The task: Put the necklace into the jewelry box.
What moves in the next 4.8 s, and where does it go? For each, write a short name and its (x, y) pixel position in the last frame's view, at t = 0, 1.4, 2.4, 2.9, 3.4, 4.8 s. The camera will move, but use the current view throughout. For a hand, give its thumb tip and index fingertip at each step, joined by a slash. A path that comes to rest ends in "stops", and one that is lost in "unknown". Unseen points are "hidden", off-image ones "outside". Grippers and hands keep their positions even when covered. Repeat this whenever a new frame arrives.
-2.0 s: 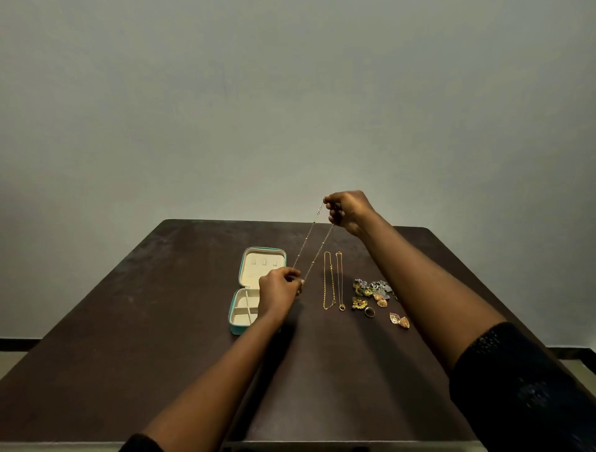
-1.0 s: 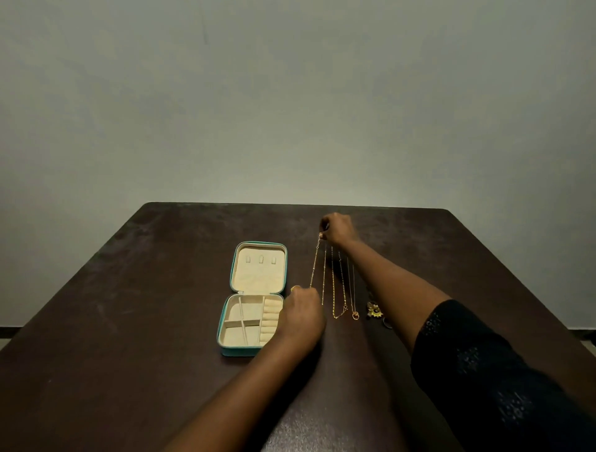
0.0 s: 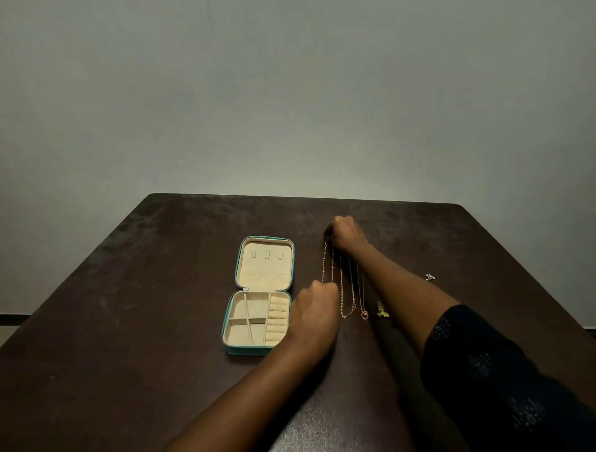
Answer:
thin necklace with pearl pendant: (328, 271) (333, 292) stops
gold necklace with ring pendant: (360, 284) (360, 284) (360, 284) (360, 284) (363, 278) (390, 227)
left hand: (327, 296)/(324, 292) (260, 327)/(244, 304) (328, 260)/(319, 260) (349, 234)/(348, 232) (351, 235)/(349, 232) (359, 195)/(388, 243)
right hand: (331, 237)/(326, 233) (275, 314)/(286, 294) (356, 262)/(356, 259) (363, 235)/(363, 237) (361, 236)/(364, 239) (374, 154)/(374, 159)

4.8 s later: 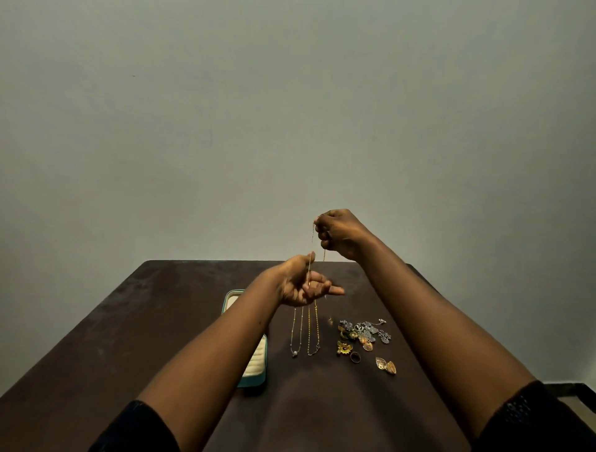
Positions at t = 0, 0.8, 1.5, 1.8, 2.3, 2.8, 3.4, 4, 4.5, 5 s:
gold necklace with ring pendant: (318, 266) (311, 278) (306, 268) (296, 274) (273, 286) (265, 297) (250, 303) (237, 313) stops
left hand: (312, 252)/(336, 287) (302, 287)/(319, 273) (301, 238)/(328, 260) (293, 235)/(324, 268) (272, 256)/(272, 273) (260, 273)/(265, 286) (259, 270)/(266, 262) (247, 282)/(253, 276) (228, 298)/(231, 295) (234, 296)/(230, 300)
right hand: (319, 224)/(317, 227) (316, 256)/(313, 260) (310, 273)/(299, 266) (297, 273)/(288, 266) (281, 291)/(281, 287) (273, 304)/(272, 304) (261, 306)/(258, 292) (250, 293)/(244, 290) (240, 302)/(242, 304) (247, 298)/(245, 304)

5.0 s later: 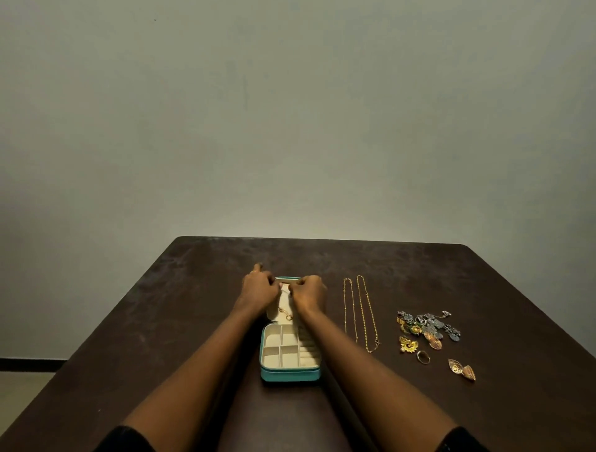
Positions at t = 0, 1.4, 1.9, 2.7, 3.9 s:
teal jewelry box: (290, 329) (291, 341) (293, 339) (301, 324) (306, 333)
gold necklace with ring pendant: (285, 303) (279, 317) (283, 317) (295, 294) (297, 314)
left hand: (278, 281)/(273, 284) (270, 312)/(273, 300) (266, 305)/(253, 285) (284, 283)/(293, 281) (282, 291)/(298, 294)
right hand: (293, 284)/(291, 290) (289, 308)/(282, 311) (305, 305)/(297, 303) (293, 310)/(297, 312) (325, 313)/(320, 307)

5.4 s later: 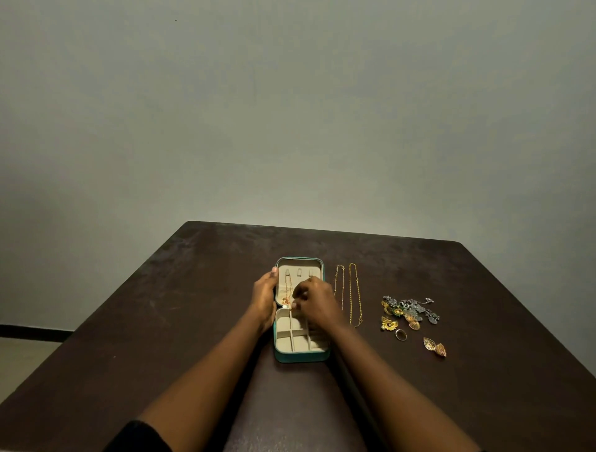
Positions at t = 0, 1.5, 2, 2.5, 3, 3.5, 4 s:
gold twisted chain necklace: (355, 294) (355, 294) (355, 294) (355, 294) (368, 288) (382, 281) (393, 277)
left hand: (277, 270)/(290, 273) (278, 265)/(274, 264) (346, 265)/(343, 263) (356, 268)/(356, 265) (359, 269)/(361, 266) (356, 250)/(359, 252) (349, 213)/(349, 225)
right hand: (297, 300)/(294, 292) (346, 285)/(344, 284) (366, 278)/(365, 278) (362, 272)/(362, 276) (363, 271)/(364, 279) (369, 252)/(367, 259) (374, 226)/(371, 228)

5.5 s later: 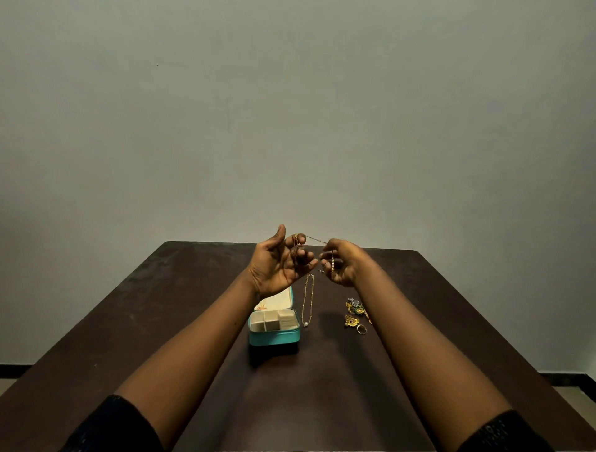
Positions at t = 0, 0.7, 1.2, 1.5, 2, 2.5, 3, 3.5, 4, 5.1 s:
gold twisted chain necklace: (317, 253) (302, 261) (295, 261) (281, 268) (268, 279) (267, 285) (261, 291) (262, 293) (266, 290) (271, 292)
left hand: (285, 225)/(306, 242) (289, 229)/(323, 244) (283, 255)/(289, 259) (274, 264)/(279, 271) (262, 277)/(265, 281) (263, 283)/(266, 285) (264, 295)/(264, 290) (252, 282)/(247, 294) (250, 288)/(258, 283) (253, 282)/(252, 268)
right hand: (323, 252)/(322, 257) (303, 263)/(302, 262) (308, 259)/(307, 258) (292, 270)/(293, 272) (286, 285)/(277, 284) (286, 293)/(275, 296) (279, 295)/(277, 300) (279, 294)/(274, 296) (278, 294)/(282, 293) (287, 295)/(281, 291)

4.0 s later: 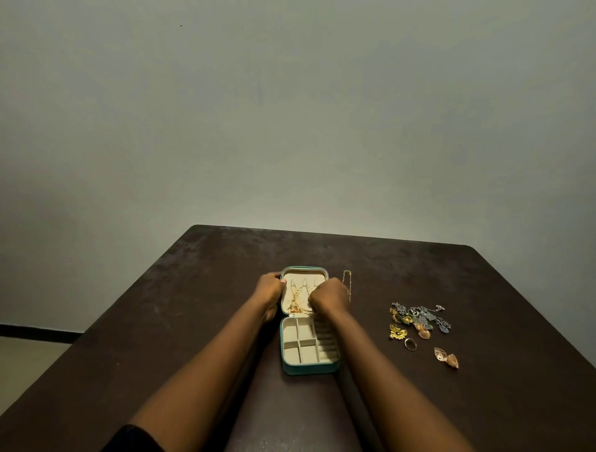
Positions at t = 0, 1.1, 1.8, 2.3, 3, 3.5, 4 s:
teal jewelry box: (307, 319) (308, 317) (309, 319) (308, 329) (313, 331) stops
left hand: (281, 286)/(290, 280) (285, 280)/(284, 264) (283, 283)/(282, 269) (286, 289)/(286, 285) (309, 265)/(307, 262) (342, 276)/(334, 269) (346, 282)/(333, 269)
right hand: (312, 295)/(317, 293) (323, 298)/(316, 293) (322, 297)/(315, 291) (370, 303)/(359, 298) (373, 295)/(363, 292) (352, 277)/(351, 279) (353, 272)/(350, 275)

